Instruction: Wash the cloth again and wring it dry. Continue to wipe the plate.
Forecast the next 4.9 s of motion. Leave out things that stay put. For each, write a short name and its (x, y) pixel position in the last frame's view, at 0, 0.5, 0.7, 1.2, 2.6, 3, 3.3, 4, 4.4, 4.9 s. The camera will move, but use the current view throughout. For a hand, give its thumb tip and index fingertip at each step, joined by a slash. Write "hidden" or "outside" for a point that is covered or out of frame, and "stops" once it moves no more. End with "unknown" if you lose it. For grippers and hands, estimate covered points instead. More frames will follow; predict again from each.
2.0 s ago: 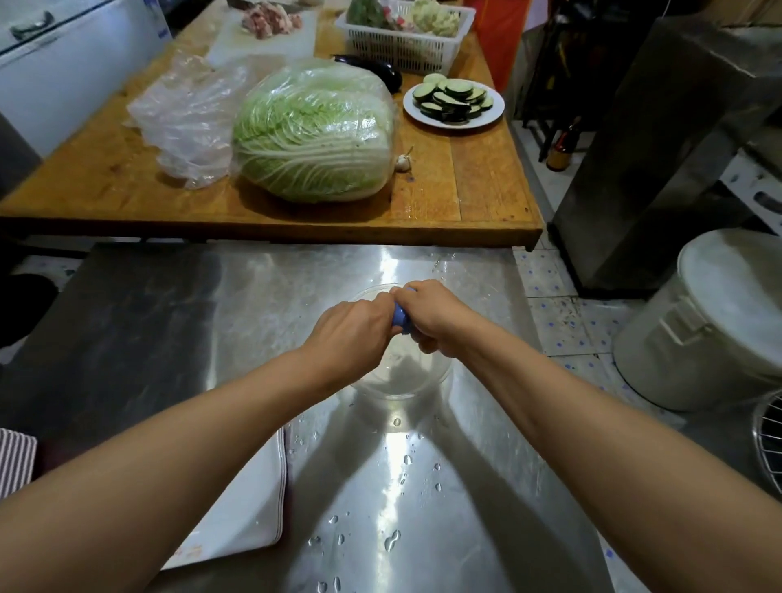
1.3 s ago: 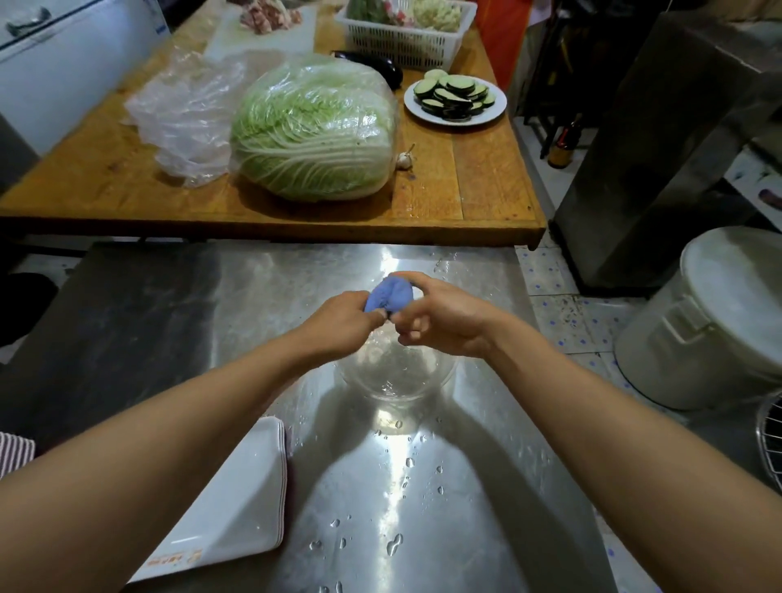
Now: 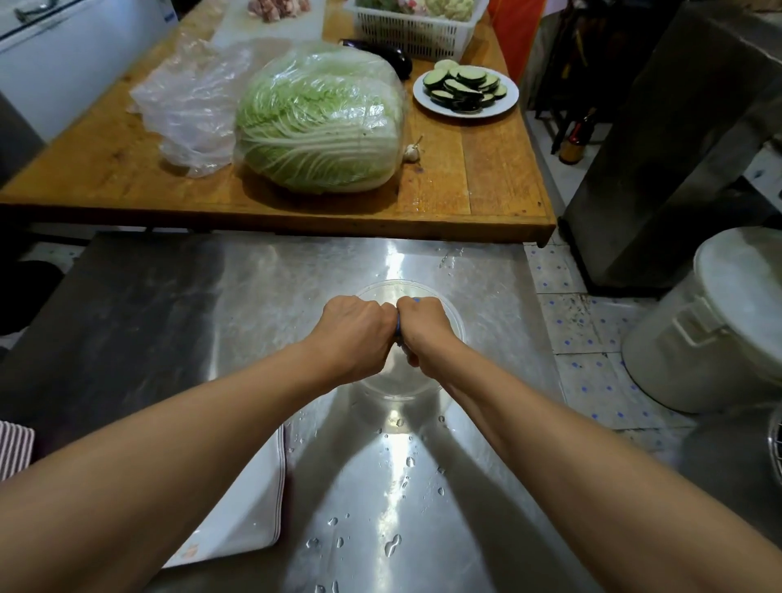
blue cloth: (398, 328) (398, 323) (393, 318) (396, 319) (225, 522) (236, 474) (224, 442) (107, 531) (138, 557) (196, 475)
white rectangular plate with red underside: (232, 499) (232, 499) (232, 499) (232, 499) (219, 467) (212, 470) (207, 474) (224, 472) (237, 472) (237, 475)
left hand: (386, 315)/(379, 321) (389, 319)/(376, 313) (393, 324)/(372, 335) (361, 324)/(381, 331) (74, 554)/(92, 509) (80, 548)/(89, 511) (79, 550)/(90, 513) (67, 552)/(98, 508) (112, 538)/(102, 523) (108, 547)/(132, 511)
right hand: (405, 316)/(399, 323) (398, 305)/(398, 323) (389, 293)/(387, 309) (421, 324)/(422, 278) (222, 486)/(224, 461) (250, 484)/(257, 464) (222, 459)/(235, 422) (109, 549)/(99, 517) (123, 587)/(122, 549) (160, 489)/(152, 458)

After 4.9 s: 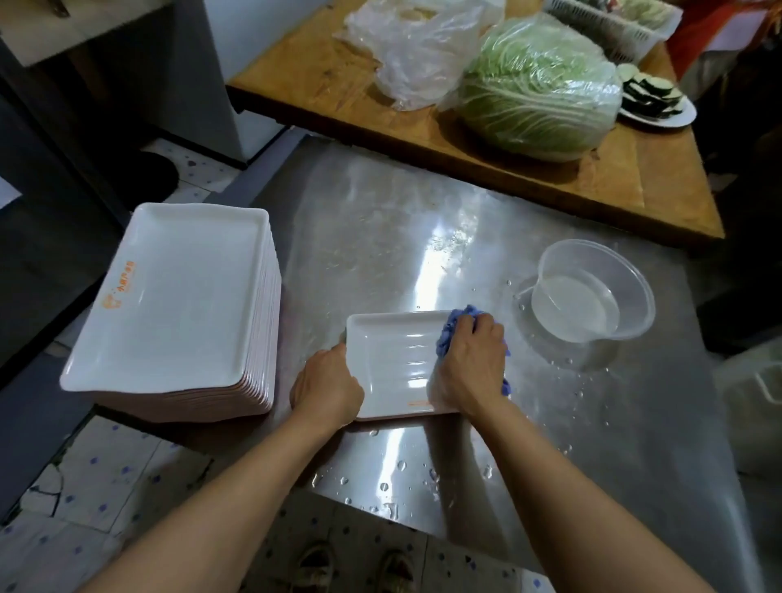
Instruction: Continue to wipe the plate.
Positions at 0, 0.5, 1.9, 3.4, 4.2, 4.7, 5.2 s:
blue cloth: (462, 335) (370, 362) (536, 373) (691, 181) outside outside outside
white rectangular plate with red underside: (415, 364) (422, 360) (428, 374) (534, 367) (618, 299) (629, 267) (665, 342)
left hand: (344, 378)/(352, 359) (347, 369)/(362, 352) (408, 386)/(401, 348) (527, 264)/(558, 275) (572, 216)/(604, 234) (558, 223)/(601, 230) (698, 353)/(694, 244)
right hand: (423, 340)/(431, 312) (367, 372)/(358, 350) (554, 384)/(536, 364) (657, 230)/(701, 90) (745, 280)/outside (729, 343)/outside outside

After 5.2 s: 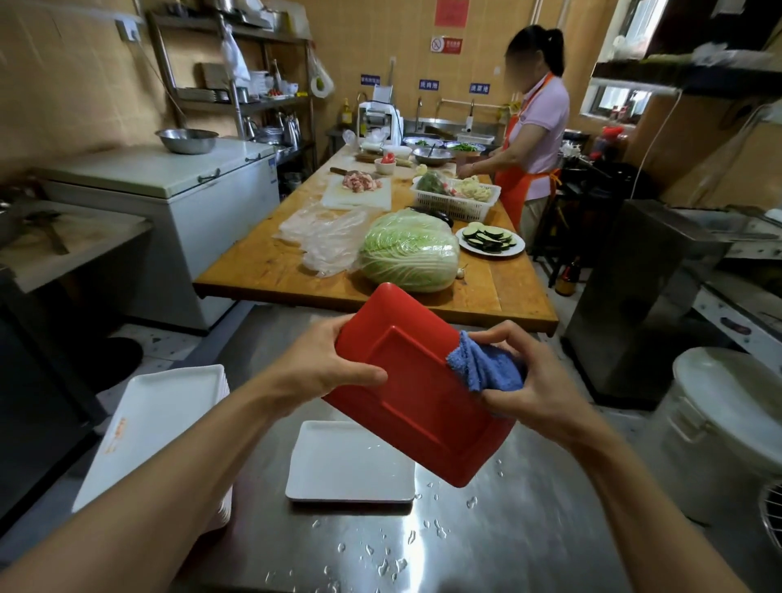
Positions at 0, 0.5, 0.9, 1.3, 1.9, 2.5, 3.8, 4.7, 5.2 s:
blue cloth: (485, 366) (408, 314) (426, 331) (353, 356) (371, 317) (315, 352) (308, 404) (431, 428) (464, 402)
white rectangular plate with red underside: (418, 385) (381, 358) (368, 346) (385, 328) (326, 347) (186, 350) (170, 429) (153, 432) (153, 432)
white rectangular plate with red underside: (352, 461) (352, 461) (352, 461) (352, 461) (352, 461) (352, 461) (352, 461) (348, 459) (367, 403)
left hand: (389, 381)/(391, 340) (347, 358)/(344, 322) (327, 344)/(324, 323) (336, 316)/(353, 327) (278, 333)/(287, 334) (125, 354)/(125, 351) (189, 485)/(167, 456) (286, 465)/(277, 459) (310, 422)/(309, 410)
right hand: (471, 395)/(467, 347) (406, 326)/(403, 282) (429, 349)/(430, 307) (356, 377)/(359, 330) (378, 321)/(376, 288) (320, 347)/(310, 335) (306, 390)/(307, 376) (431, 414)/(426, 403) (463, 386)/(459, 377)

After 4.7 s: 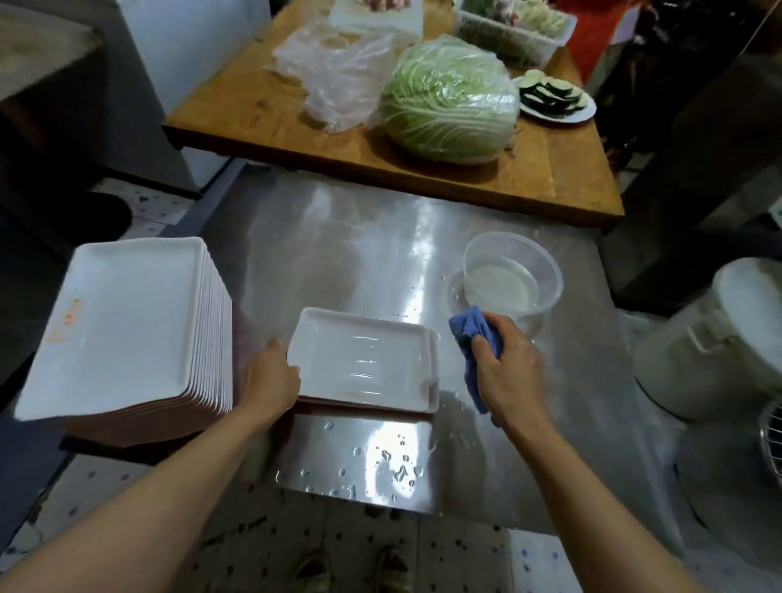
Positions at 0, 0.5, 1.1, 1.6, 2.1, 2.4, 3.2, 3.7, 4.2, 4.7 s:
blue cloth: (474, 345) (523, 318) (603, 295) (609, 288) (541, 248) (526, 246) (391, 257) (480, 279) (481, 223) (472, 302)
white rectangular plate with red underside: (363, 359) (392, 305) (516, 211) (523, 208) (492, 243) (466, 271) (439, 243) (451, 231) (448, 246) (403, 246)
left hand: (292, 363)/(282, 355) (321, 322)/(319, 309) (463, 219)/(469, 197) (464, 216)/(470, 191) (427, 272)/(425, 228) (395, 310)/(403, 251) (332, 250)/(357, 226) (339, 237)/(355, 210) (340, 249)/(363, 233) (296, 236)/(315, 216)
right hand: (476, 330)/(471, 315) (525, 299)/(521, 286) (611, 279)/(607, 266) (618, 277)/(622, 261) (546, 258)/(548, 244) (550, 237)/(543, 234) (358, 278)/(344, 253) (460, 304)/(447, 292) (468, 239)/(458, 204) (513, 340)/(463, 294)

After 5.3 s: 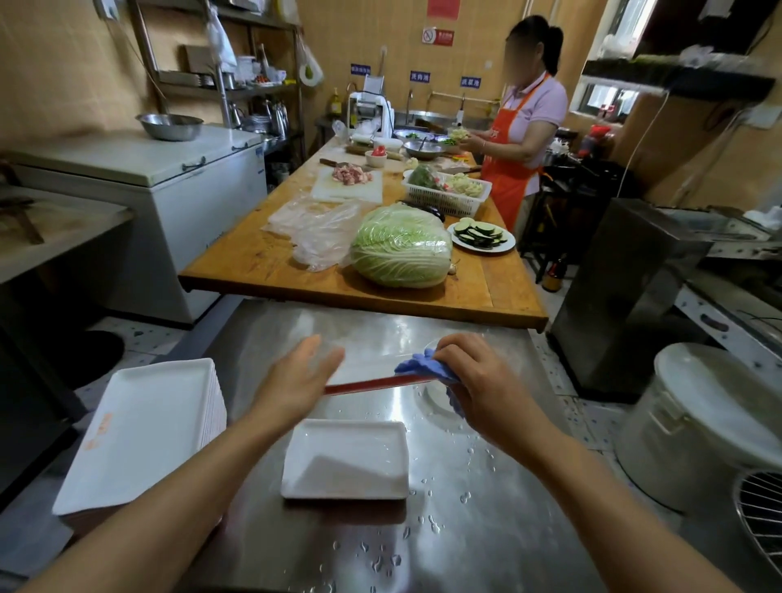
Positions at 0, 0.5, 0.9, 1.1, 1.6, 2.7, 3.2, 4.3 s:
blue cloth: (430, 370) (443, 316) (382, 306) (367, 300) (421, 333) (416, 336) (442, 345) (363, 338)
white rectangular plate with red underside: (379, 373) (374, 357) (375, 410) (368, 412) (383, 372) (395, 385) (375, 370) (354, 356)
left hand: (346, 346)/(331, 352) (385, 367)/(386, 351) (387, 375)/(384, 355) (381, 371)/(377, 350) (373, 343)/(364, 323) (380, 358)/(384, 323) (345, 361)/(346, 331) (304, 330)/(315, 338)
right hand: (440, 380)/(434, 366) (436, 324)/(432, 291) (398, 318)/(381, 284) (377, 319)/(370, 282) (408, 333)/(437, 287) (403, 348)/(397, 294) (438, 343)/(435, 304) (355, 348)/(362, 310)

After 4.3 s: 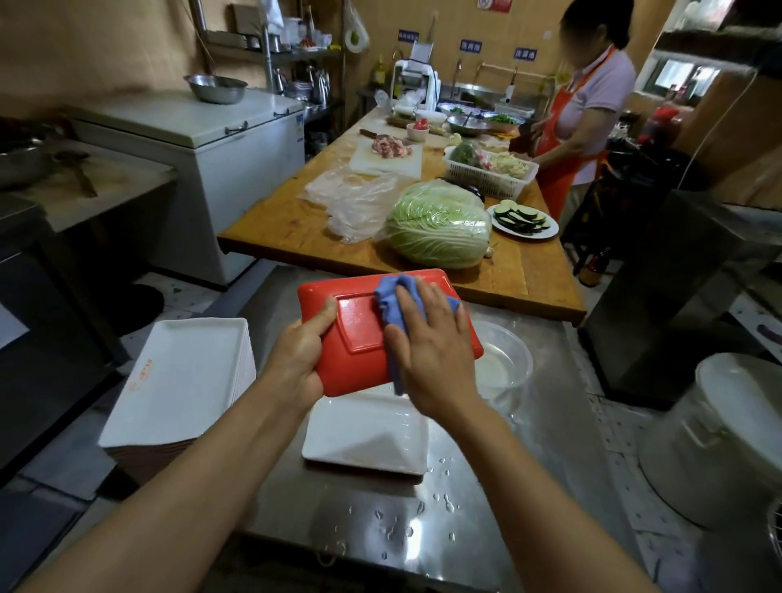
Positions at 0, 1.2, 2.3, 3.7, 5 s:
blue cloth: (398, 312) (294, 360) (351, 380) (517, 379) (490, 328)
white rectangular plate with red underside: (385, 330) (168, 359) (181, 376) stops
white rectangular plate with red underside: (365, 432) (365, 432) (365, 432) (425, 335) (459, 336)
left hand: (339, 298)/(350, 307) (151, 398)/(156, 394) (262, 418)/(243, 400) (374, 350)/(380, 331) (419, 339)/(419, 316)
right hand: (390, 321)/(399, 283) (290, 340)/(284, 334) (353, 362)/(345, 357) (522, 361)/(510, 358) (487, 320)/(487, 310)

